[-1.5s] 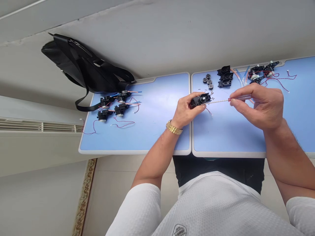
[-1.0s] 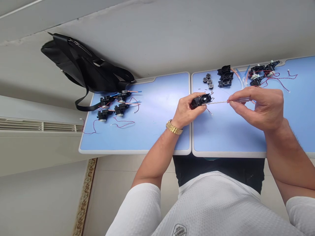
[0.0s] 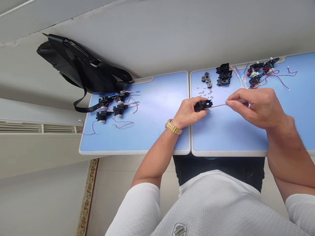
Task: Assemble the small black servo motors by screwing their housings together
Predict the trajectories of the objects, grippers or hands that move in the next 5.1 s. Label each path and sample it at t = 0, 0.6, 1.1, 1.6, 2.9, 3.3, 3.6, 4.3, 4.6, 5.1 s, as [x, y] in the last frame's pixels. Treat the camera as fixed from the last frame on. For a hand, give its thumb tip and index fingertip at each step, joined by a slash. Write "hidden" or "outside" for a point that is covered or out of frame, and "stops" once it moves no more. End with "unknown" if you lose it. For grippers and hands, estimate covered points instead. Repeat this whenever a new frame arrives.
right hand: [227, 103]/[228, 106] [225, 103]/[227, 102] [226, 101]/[231, 103] [225, 101]/[228, 102] [227, 98]/[228, 100] [226, 98]/[227, 98] [227, 97]/[233, 103] [225, 102]/[229, 102] [226, 103]/[231, 105] [227, 100]/[232, 103]

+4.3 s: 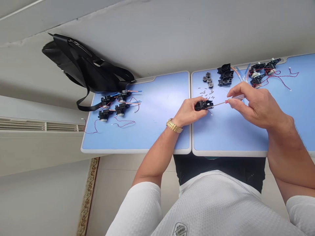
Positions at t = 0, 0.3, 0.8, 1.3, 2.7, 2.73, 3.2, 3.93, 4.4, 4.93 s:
screwdriver with clear red handle: [226, 102] [227, 103] [227, 102] [226, 102] [227, 103] [227, 103] [227, 102] [227, 101] [227, 105] [244, 91]
right hand: [226, 102]/[230, 102] [227, 103]/[232, 105] [228, 100]/[233, 103] [227, 102]/[230, 103] [227, 102]/[234, 105] [226, 102]/[235, 106] [228, 100]/[231, 102] [230, 99]/[229, 101] [225, 103]/[238, 111] [256, 84]/[249, 101]

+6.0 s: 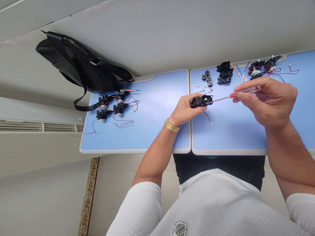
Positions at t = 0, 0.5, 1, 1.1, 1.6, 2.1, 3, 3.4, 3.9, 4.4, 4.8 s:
black servo motor housing with red wire: [202, 101] [204, 105] [205, 106] [205, 106] [205, 107] [205, 107] [181, 87] [182, 88] [198, 101] [205, 108] [205, 109]
screwdriver with clear red handle: [232, 96] [228, 99] [228, 101] [228, 102] [228, 104] [241, 91] [223, 98] [223, 98] [234, 87] [229, 95] [228, 94]
left hand: [206, 109]/[206, 104] [207, 112]/[210, 105] [206, 113]/[211, 107] [206, 113]/[211, 108] [206, 114]/[211, 109] [207, 113]/[215, 104] [189, 95]/[190, 88] [190, 96]/[191, 89] [201, 109]/[201, 105] [207, 116]/[211, 111] [207, 117]/[212, 111]
right hand: [234, 94]/[234, 92] [230, 98]/[228, 98] [229, 100]/[229, 101] [229, 101]/[231, 103] [226, 102]/[236, 107] [245, 85]/[248, 97] [221, 97]/[224, 100] [221, 97]/[224, 99] [236, 83]/[236, 90] [230, 90]/[232, 97] [229, 89]/[231, 97]

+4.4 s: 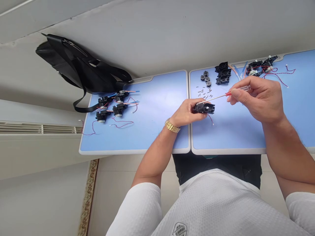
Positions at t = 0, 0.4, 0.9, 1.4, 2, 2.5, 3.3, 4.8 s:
black servo motor housing with red wire: [204, 108] [204, 109] [204, 109] [204, 109] [205, 113] stops
screwdriver with clear red handle: [227, 94] [226, 94] [225, 95] [225, 96] [225, 100] stops
left hand: [206, 116]/[210, 111] [206, 117]/[211, 111] [205, 118]/[211, 112] [207, 117]/[212, 109] [206, 121]/[212, 115] [206, 121]/[212, 116] stops
right hand: [228, 90]/[230, 97] [227, 89]/[229, 97] [227, 90]/[228, 98] [227, 92]/[229, 100] [228, 102]/[222, 101] [224, 105]/[223, 99] [224, 100]/[230, 105] [225, 101]/[225, 101]

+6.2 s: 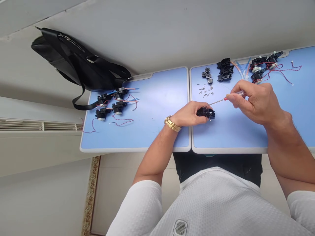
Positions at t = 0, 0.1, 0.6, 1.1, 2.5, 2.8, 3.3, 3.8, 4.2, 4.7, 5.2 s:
black servo motor housing with red wire: [206, 113] [206, 113] [206, 113] [207, 114] [207, 114] [206, 114] [207, 114] [207, 114] [206, 112] [205, 112] [177, 84]
screwdriver with clear red handle: [225, 98] [225, 98] [225, 100] [226, 99] [224, 100] [224, 101] [225, 102] [225, 99] [224, 98] [224, 99] [225, 90]
left hand: [207, 121]/[212, 116] [207, 121]/[212, 116] [207, 122]/[212, 117] [207, 122]/[213, 116] [207, 122]/[212, 117] [207, 121]/[212, 116] [208, 122]/[212, 117] [207, 122]/[213, 116] [207, 121]/[212, 115] [206, 121]/[212, 115] [184, 90]/[182, 78]
right hand: [224, 96]/[230, 100] [223, 99]/[225, 96] [225, 97]/[230, 101] [225, 95]/[234, 100] [224, 101]/[226, 100] [223, 98]/[233, 105] [222, 101]/[236, 108] [223, 99]/[227, 99] [223, 100]/[225, 97] [224, 100]/[230, 102] [227, 92]/[223, 90]

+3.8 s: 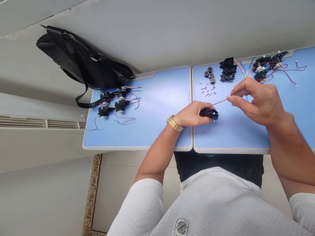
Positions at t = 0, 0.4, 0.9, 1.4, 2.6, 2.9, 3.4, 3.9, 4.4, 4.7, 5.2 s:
black servo motor housing with red wire: [209, 113] [208, 112] [208, 112] [179, 83] [181, 83] [182, 85] [184, 86] [186, 87] [194, 93] [204, 99] [206, 100]
screwdriver with clear red handle: [228, 98] [227, 98] [227, 99] [228, 89] [221, 96] [220, 96] [221, 94] [224, 90] [231, 85] [239, 84] [229, 96]
left hand: [209, 122]/[215, 116] [209, 121]/[214, 115] [208, 120]/[214, 115] [186, 89]/[185, 77] [190, 88]/[189, 82] [191, 91]/[190, 83] [194, 91]/[192, 85] [196, 93]/[193, 89] [201, 100]/[199, 97] [210, 106]/[209, 101] [212, 108]/[212, 103]
right hand: [227, 99]/[230, 99] [226, 100]/[228, 96] [227, 99]/[233, 102] [230, 92]/[226, 90] [223, 98]/[217, 95] [223, 98]/[217, 95] [223, 97]/[217, 94] [227, 93]/[221, 90] [236, 86]/[228, 85] [244, 83]/[237, 81] [233, 95]/[227, 94]

